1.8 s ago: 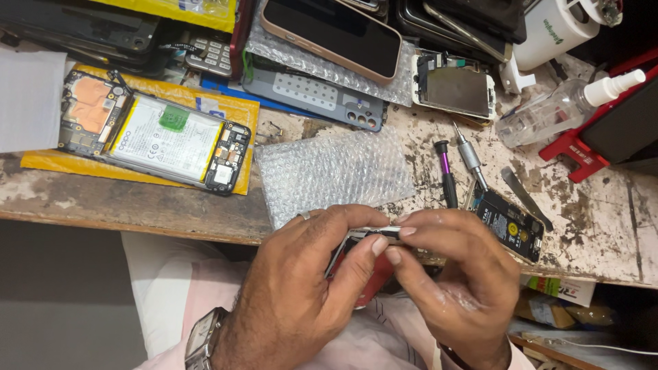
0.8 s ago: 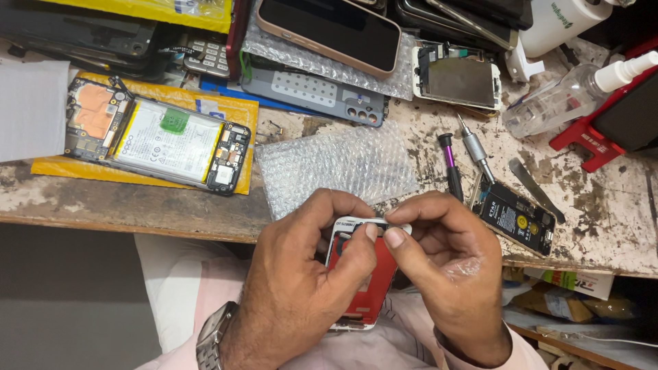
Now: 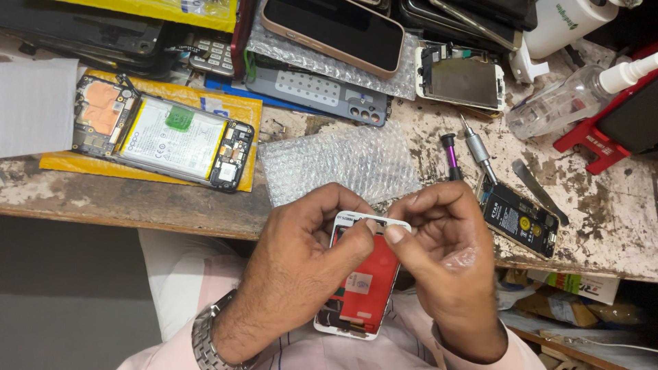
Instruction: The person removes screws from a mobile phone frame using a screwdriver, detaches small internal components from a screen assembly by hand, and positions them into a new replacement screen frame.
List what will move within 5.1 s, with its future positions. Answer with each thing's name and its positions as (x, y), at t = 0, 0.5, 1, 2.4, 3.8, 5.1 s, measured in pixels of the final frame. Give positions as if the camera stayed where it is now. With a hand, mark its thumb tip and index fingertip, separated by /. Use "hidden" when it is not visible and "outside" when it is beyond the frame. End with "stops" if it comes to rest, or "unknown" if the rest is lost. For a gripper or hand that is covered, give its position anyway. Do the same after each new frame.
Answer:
white phone screen assembly with red backing: (362, 275) (362, 275) (366, 270) (367, 267) stops
left hand: (366, 230)/(366, 221) (369, 226)/(364, 220) (378, 240)/(374, 219) (380, 235)/(373, 217) (369, 239)/(378, 217) (376, 236)/(373, 218)

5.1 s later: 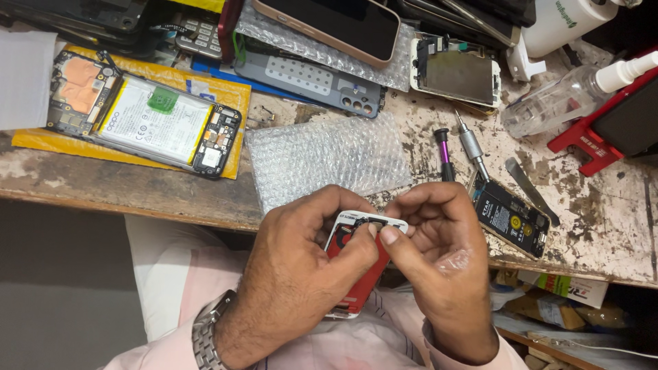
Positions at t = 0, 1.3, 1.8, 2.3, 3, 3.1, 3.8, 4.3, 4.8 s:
white phone screen assembly with red backing: (361, 263) (372, 246) (385, 237) (368, 245) (358, 245) (357, 236) (378, 224) (371, 231) (367, 237)
left hand: (367, 233)/(364, 215) (363, 252)/(364, 228) (367, 254)/(365, 237) (363, 243)/(356, 213) (361, 239)/(343, 219) (358, 234)/(337, 219) (376, 217)/(361, 209) (394, 201)/(381, 191) (386, 207)/(373, 196)
right hand: (388, 232)/(410, 197) (403, 238)/(433, 231) (404, 239)/(437, 236) (399, 240)/(432, 234) (390, 232)/(418, 227) (393, 224)/(417, 221) (411, 212)/(423, 199) (405, 218)/(422, 200) (400, 221)/(423, 203)

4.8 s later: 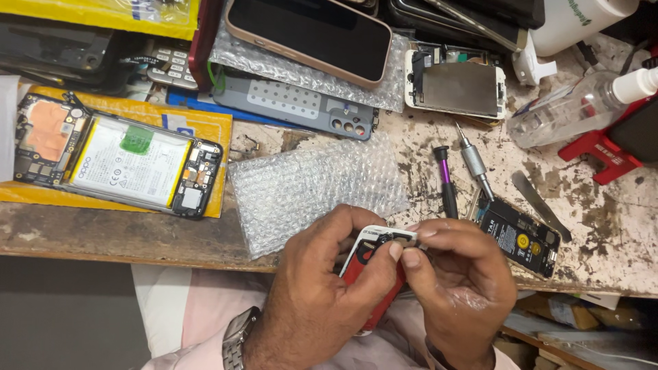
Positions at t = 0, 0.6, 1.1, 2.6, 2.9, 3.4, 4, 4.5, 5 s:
white phone screen assembly with red backing: (374, 277) (370, 290) (371, 295) (366, 299) (367, 299) (380, 321) (301, 344) (342, 310) (370, 296)
left hand: (394, 251)/(380, 236) (386, 241)/(375, 239) (387, 243)/(377, 237) (380, 270)/(378, 240) (384, 272)/(376, 245) (381, 288)/(380, 270) (270, 235)/(313, 250) (338, 243)/(341, 226) (383, 266)/(371, 252)
right hand: (411, 252)/(435, 234) (429, 240)/(425, 217) (408, 231)/(410, 214) (410, 238)/(430, 218) (408, 239)/(435, 225) (417, 309)/(457, 267) (385, 337)/(402, 295) (409, 301)/(411, 263) (395, 260)/(410, 227)

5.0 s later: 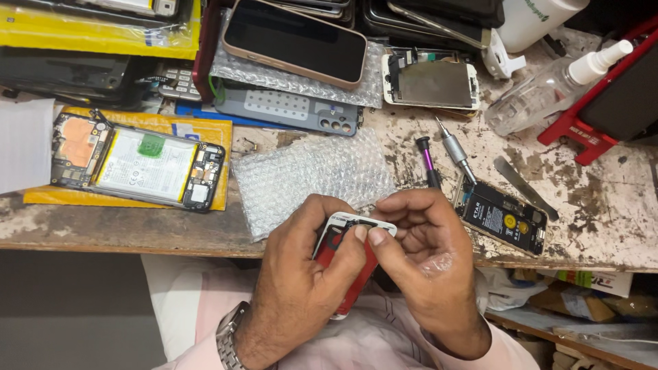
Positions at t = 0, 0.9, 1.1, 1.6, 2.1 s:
white phone screen assembly with red backing: (351, 263) (338, 241) (340, 238) (342, 238) (345, 235)
silver screwdriver: (455, 150) (455, 150) (455, 150) (462, 153) (567, 190)
left hand: (359, 231)/(349, 222) (351, 197)/(343, 195) (352, 195)/(342, 194) (352, 194)/(342, 196) (360, 190)/(350, 187)
right hand: (375, 233)/(386, 203) (451, 182)/(459, 170) (467, 168)/(471, 157) (458, 160)/(465, 149) (591, 207)/(577, 186)

